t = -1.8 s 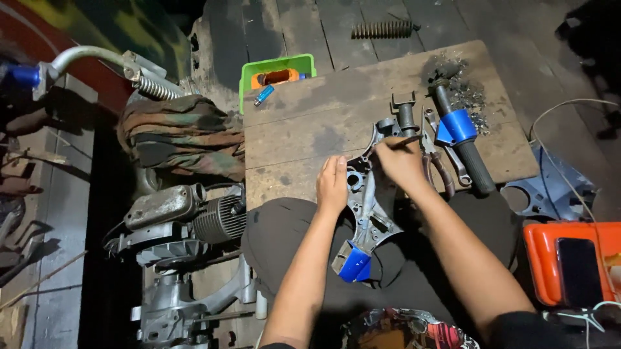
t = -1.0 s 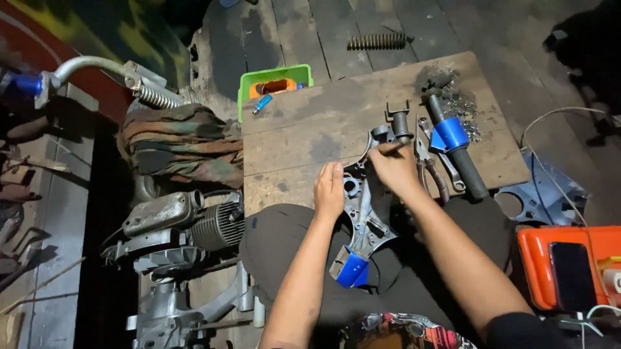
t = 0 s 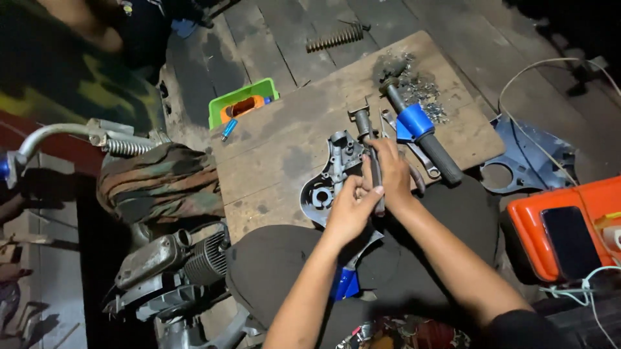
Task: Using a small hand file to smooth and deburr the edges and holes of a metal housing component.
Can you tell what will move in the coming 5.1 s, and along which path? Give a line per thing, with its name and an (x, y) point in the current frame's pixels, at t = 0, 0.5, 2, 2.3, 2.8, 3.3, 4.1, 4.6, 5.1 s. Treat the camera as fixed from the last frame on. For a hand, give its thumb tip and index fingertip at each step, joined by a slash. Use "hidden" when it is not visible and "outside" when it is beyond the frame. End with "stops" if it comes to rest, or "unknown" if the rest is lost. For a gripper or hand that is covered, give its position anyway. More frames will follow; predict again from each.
grey metal handlebar housing with blue end: (335, 189) (336, 187) (357, 225) (357, 225) (357, 225) (357, 225) (350, 219) stops
flat dark hand file: (376, 176) (367, 165) (371, 158) (365, 160) (366, 167) (398, 200) (374, 160) (355, 122) (357, 138)
pliers with dark red handles: (412, 174) (392, 157) (416, 141) (411, 144) (397, 160) (384, 159) (384, 159) hidden hidden
left hand: (381, 192)/(370, 190) (366, 190)/(366, 183) (356, 178)/(368, 183) (351, 175)/(362, 183) (356, 174)/(360, 192) (340, 188)/(340, 192) (314, 179)/(321, 185) stops
right hand: (366, 156)/(366, 141) (391, 178)/(406, 165) (420, 159)/(428, 140) (414, 162)/(423, 146) (402, 185)/(413, 166) (374, 175)/(373, 174) (347, 164)/(349, 167) (340, 144)/(349, 144) (339, 155)/(345, 163)

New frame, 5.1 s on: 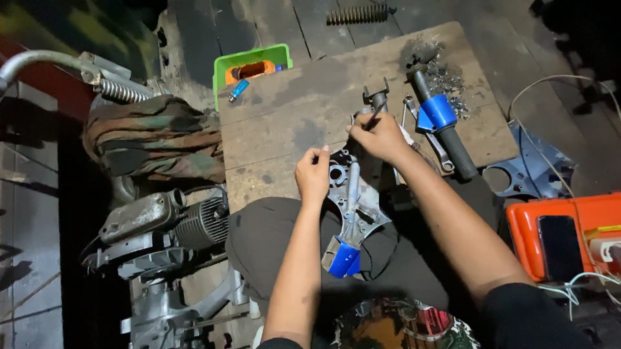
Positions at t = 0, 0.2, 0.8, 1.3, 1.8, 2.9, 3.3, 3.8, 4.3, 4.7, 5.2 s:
flat dark hand file: (375, 114) (380, 105) (381, 108) (378, 103) (378, 100) (370, 107) (373, 119) (382, 109) (382, 109) (381, 110) (376, 107)
left hand: (325, 151)/(328, 159) (325, 150)/(328, 159) (323, 150)/(326, 160) (323, 149)/(326, 158) (324, 148)/(326, 157) (341, 144)/(338, 152) (336, 145)/(335, 147) stops
right hand: (353, 130)/(358, 139) (358, 121)/(360, 130) (356, 122)/(361, 133) (359, 122)/(359, 130) (358, 119)/(356, 126) (351, 135)/(357, 135) (354, 143)/(354, 137) (359, 133)/(355, 134) (360, 133)/(355, 136) (355, 135)/(352, 134) (353, 133)/(350, 136)

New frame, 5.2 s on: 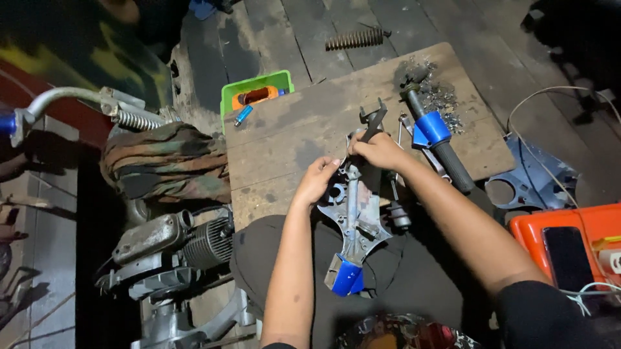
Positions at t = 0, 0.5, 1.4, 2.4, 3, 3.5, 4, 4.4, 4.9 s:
flat dark hand file: (374, 126) (375, 125) (384, 133) (405, 144) (376, 160) (366, 145) (378, 155) (379, 155) (400, 155)
left hand: (338, 162)/(337, 165) (338, 163)/(337, 165) (338, 163)/(337, 166) (333, 171)/(334, 171) stops
right hand: (353, 151)/(350, 154) (352, 146)/(348, 149) (356, 153)/(353, 154) (367, 155)/(362, 158) (354, 168)/(351, 173) (350, 161)/(354, 171) (353, 166)/(351, 171) (355, 166)/(353, 171) (362, 159)/(358, 163)

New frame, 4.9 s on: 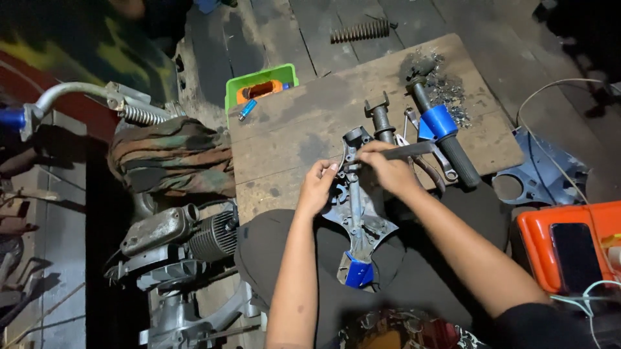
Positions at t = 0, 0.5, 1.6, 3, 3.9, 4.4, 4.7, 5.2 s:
flat dark hand file: (403, 151) (418, 137) (400, 125) (411, 149) (393, 131) stops
thin round hand file: hidden hidden hidden hidden (399, 165) (398, 157) (397, 152) (396, 143)
right hand: (364, 156)/(360, 159) (389, 135)/(384, 134) (395, 129)/(396, 121) (408, 176)/(409, 170) (401, 187)/(422, 190) (412, 134)/(419, 133) (409, 160)/(406, 156) (365, 162)/(360, 155)

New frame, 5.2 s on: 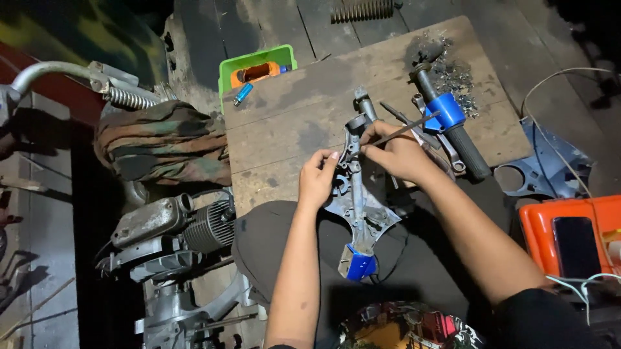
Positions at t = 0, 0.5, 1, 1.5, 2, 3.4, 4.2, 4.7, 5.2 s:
thin round hand file: (400, 131) (382, 130) (382, 174) (362, 143) (390, 156) (394, 155) (388, 188) (393, 153) (391, 160)
right hand: (367, 151)/(362, 143) (360, 151)/(360, 148) (360, 164)/(366, 170) (352, 153)/(357, 154) (364, 156)/(365, 155) (369, 161)/(367, 156) (362, 167)/(360, 169) (367, 162)/(367, 160) (364, 164)/(367, 163)

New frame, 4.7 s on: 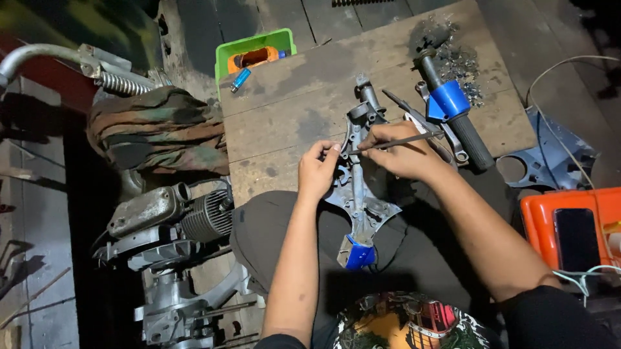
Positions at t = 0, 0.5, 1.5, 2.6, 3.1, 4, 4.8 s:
thin round hand file: (396, 142) (394, 149) (409, 143) (383, 198) (396, 199) (373, 136) (381, 135)
right hand: (369, 151)/(369, 150) (366, 154)/(369, 153) (365, 154)/(369, 149) (366, 180)/(357, 166) (361, 174)/(359, 176) (361, 151)/(353, 140) (360, 149)/(365, 149)

